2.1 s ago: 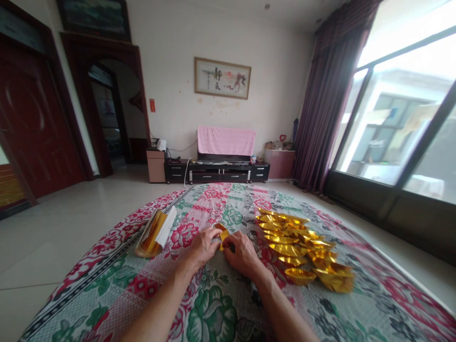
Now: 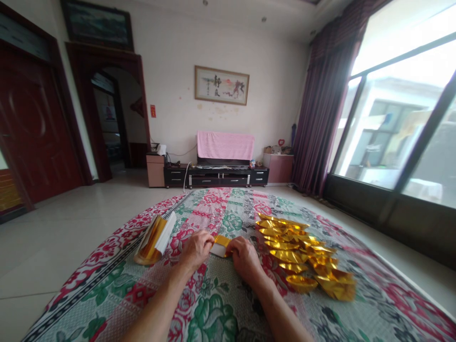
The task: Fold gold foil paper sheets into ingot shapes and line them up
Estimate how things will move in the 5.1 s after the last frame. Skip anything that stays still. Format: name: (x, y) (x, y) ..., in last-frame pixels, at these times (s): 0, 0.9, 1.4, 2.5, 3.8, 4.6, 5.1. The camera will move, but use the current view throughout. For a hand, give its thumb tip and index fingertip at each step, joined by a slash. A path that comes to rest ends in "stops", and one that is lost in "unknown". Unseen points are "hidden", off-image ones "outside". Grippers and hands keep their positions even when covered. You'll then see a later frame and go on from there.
right hand: (237, 251)/(228, 253) (230, 248)/(227, 252) (233, 252)/(230, 251) (236, 245)/(231, 247) (238, 247)/(233, 246) (236, 243)/(233, 247) (237, 242)/(234, 246)

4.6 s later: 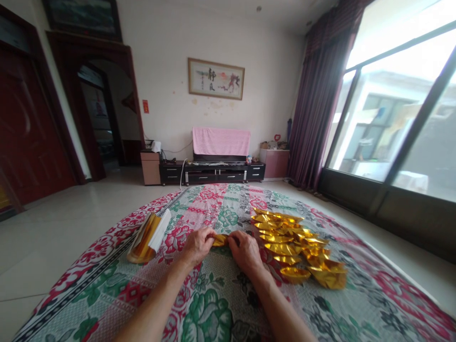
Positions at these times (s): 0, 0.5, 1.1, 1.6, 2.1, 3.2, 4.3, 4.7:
right hand: (232, 238)/(229, 242) (232, 237)/(229, 241) (232, 238)/(230, 240) (231, 238)/(229, 240) (230, 238)/(227, 243) (231, 238)/(230, 240) (223, 241)/(218, 242) (220, 240)/(220, 241)

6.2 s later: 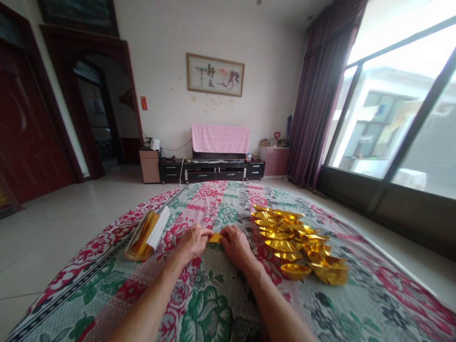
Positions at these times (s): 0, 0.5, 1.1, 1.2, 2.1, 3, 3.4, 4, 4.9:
gold foil paper sheet: (214, 238) (215, 235) (217, 232) (217, 231) stops
left hand: (205, 235)/(212, 235) (201, 239)/(213, 231) (207, 229)/(210, 230) (206, 228)/(209, 228) (205, 228)/(209, 222) (202, 226)/(206, 221) (205, 230)/(208, 227) (205, 231)/(212, 231) (208, 226)/(209, 226)
right hand: (225, 237)/(221, 237) (229, 240)/(221, 234) (230, 229)/(226, 226) (230, 230)/(227, 224) (231, 229)/(226, 224) (228, 228)/(220, 224) (230, 232)/(224, 229) (230, 231)/(224, 229) (227, 228)/(222, 230)

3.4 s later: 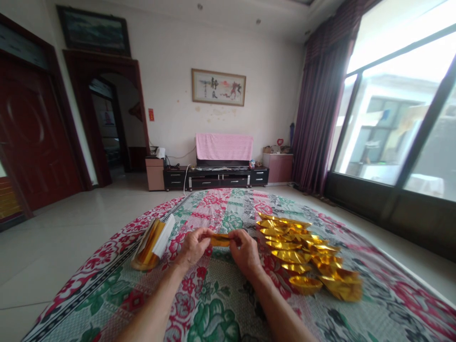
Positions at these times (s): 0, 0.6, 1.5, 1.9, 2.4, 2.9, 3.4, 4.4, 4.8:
left hand: (210, 239)/(213, 236) (210, 240)/(217, 241) (213, 235)/(214, 235) (211, 238)/(216, 235) (212, 235)/(217, 231) stops

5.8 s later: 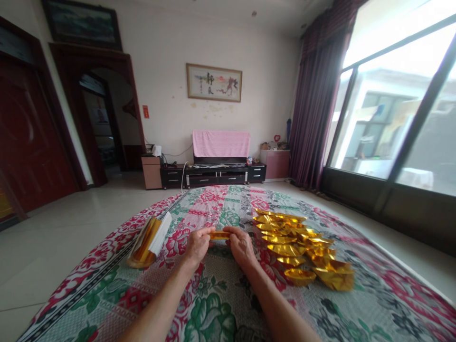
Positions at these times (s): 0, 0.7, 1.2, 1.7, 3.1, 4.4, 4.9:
gold foil paper sheet: (219, 235) (218, 236) (219, 233) (219, 232) (220, 234) (224, 244) (222, 245)
left hand: (209, 238)/(215, 228) (207, 236)/(214, 227) (211, 229)/(215, 228) (210, 228)/(213, 226) (211, 232)/(214, 229) (217, 238)/(219, 236) (215, 239)/(218, 237)
right hand: (232, 235)/(223, 229) (230, 235)/(221, 229) (229, 230)/(221, 229) (229, 226)/(224, 225) (230, 226)/(223, 230) (238, 235)/(227, 237) (235, 237)/(224, 240)

